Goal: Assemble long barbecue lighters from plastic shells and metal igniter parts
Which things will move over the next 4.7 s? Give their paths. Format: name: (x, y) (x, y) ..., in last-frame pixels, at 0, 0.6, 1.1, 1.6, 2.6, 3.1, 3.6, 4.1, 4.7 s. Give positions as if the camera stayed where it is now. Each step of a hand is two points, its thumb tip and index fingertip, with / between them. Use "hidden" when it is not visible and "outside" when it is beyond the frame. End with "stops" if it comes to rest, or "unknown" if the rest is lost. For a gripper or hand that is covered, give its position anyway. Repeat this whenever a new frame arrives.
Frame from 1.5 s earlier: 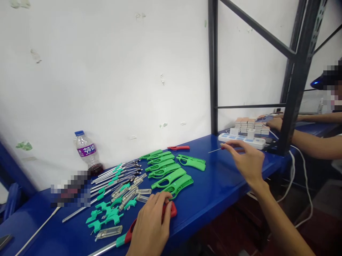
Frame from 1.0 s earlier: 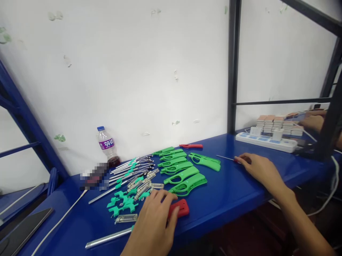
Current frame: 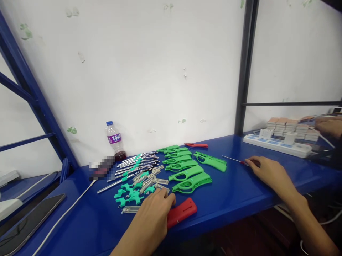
red long barbecue lighter: (159, 220) (159, 226) (162, 199) (169, 186) (186, 175) (185, 175) (185, 175) (185, 175) (186, 172)
left hand: (157, 209)/(174, 209) (148, 235)/(168, 220) (153, 200)/(171, 202) (161, 192)/(180, 185) (216, 227)/(197, 178) (216, 228)/(198, 181) (218, 233)/(195, 180) (217, 232)/(195, 181) (215, 226)/(186, 174)
right hand: (247, 161)/(246, 164) (249, 159)/(248, 160) (225, 168)/(218, 161) (188, 214)/(177, 191) (193, 190)/(188, 184) (193, 190)/(189, 189) (193, 194)/(186, 175) (193, 194)/(186, 176) (195, 195)/(189, 172)

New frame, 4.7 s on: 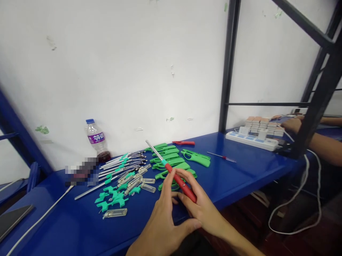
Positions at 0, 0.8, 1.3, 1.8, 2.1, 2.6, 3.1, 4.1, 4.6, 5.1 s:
red long barbecue lighter: (172, 171) (170, 176) (170, 177) (168, 178) (167, 179) (168, 177) (174, 173) (173, 173) hidden hidden
left hand: (198, 221)/(173, 173) (179, 191)/(166, 168) (179, 192)/(169, 171) (178, 192)/(174, 172) (179, 195)/(185, 182) (184, 202)/(186, 183) (202, 234)/(185, 179) (205, 240)/(182, 177) (189, 218)/(195, 200) (189, 219)/(196, 193)
right hand: (180, 193)/(175, 171) (180, 203)/(169, 180) (180, 203)/(168, 186) (179, 204)/(165, 197) (176, 203)/(164, 204) (177, 202)/(168, 203) (181, 191)/(179, 198) (181, 193)/(174, 178) unknown

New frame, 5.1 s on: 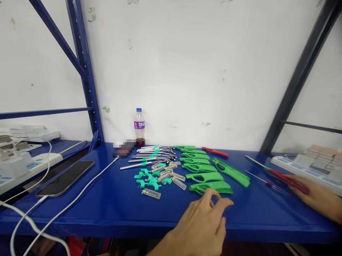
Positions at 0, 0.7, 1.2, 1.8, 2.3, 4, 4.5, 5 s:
metal igniter tube with teal collar and wires: (140, 164) (140, 164) (143, 161) (149, 161) (171, 198) hidden hidden (165, 196)
green lighter shell half, outer cover: (232, 171) (232, 171) (232, 171) (232, 171) (232, 171) (245, 178) (266, 175) (263, 180)
left hand: (225, 227)/(236, 205) (149, 161)/(151, 161) (146, 166)/(146, 161) (150, 164)/(154, 158) (168, 199)/(178, 190) unknown

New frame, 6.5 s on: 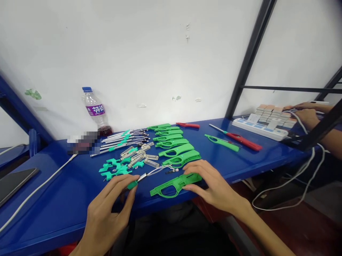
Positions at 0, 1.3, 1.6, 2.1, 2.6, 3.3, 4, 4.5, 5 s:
metal igniter tube with teal collar and wires: (128, 187) (134, 189) (135, 191) (138, 193) (140, 191) (139, 191) (141, 189) (140, 189) (142, 187)
left hand: (134, 187)/(140, 179) (137, 191)/(145, 180) (139, 190)/(145, 184) (141, 194)/(149, 188) (141, 194)/(152, 189) (140, 193)/(151, 191) (139, 189)/(152, 191) (140, 189)/(153, 187) (145, 189)/(151, 186)
right hand: (185, 188)/(184, 176) (182, 181)/(179, 180) (182, 181)/(180, 180) (184, 186)/(183, 184) (185, 185)/(185, 186) (184, 184)/(185, 188) (185, 183)/(185, 186) (185, 184)/(183, 187) (187, 183)/(183, 185)

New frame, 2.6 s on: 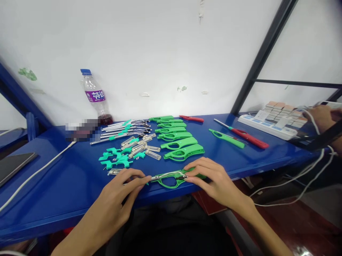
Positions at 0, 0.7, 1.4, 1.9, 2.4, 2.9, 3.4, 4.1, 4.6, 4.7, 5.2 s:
teal plastic trigger: hidden hidden hidden hidden hidden (120, 158) (131, 157) (172, 175) stops
left hand: (142, 185)/(153, 180) (140, 184)/(152, 183) (140, 180)/(153, 182) (140, 180)/(154, 178) (146, 180)/(152, 177) (133, 152)/(136, 151) (137, 154)/(142, 146) (161, 171)/(170, 169) (165, 174)/(171, 174) (164, 174)/(172, 173) (158, 175)/(169, 172)

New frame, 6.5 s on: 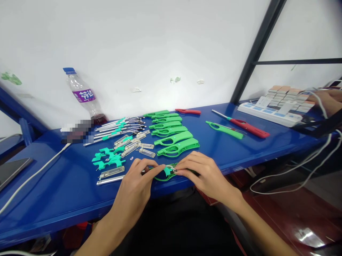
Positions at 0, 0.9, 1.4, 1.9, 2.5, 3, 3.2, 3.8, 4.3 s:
left hand: (150, 169)/(166, 166) (161, 175)/(168, 167) (160, 176)/(166, 167) (160, 176)/(167, 166) (160, 177)/(166, 167) (158, 177)/(166, 164) (155, 175)/(165, 166) (103, 158)/(109, 156) (129, 156)/(133, 157)
right hand: (177, 172)/(175, 173) (177, 176)/(177, 174) (178, 174)/(176, 172) (221, 130)/(219, 128) (221, 131)/(219, 127) (221, 132)/(221, 129) (221, 131)/(221, 129) (152, 150)/(153, 149) (144, 157)/(140, 153)

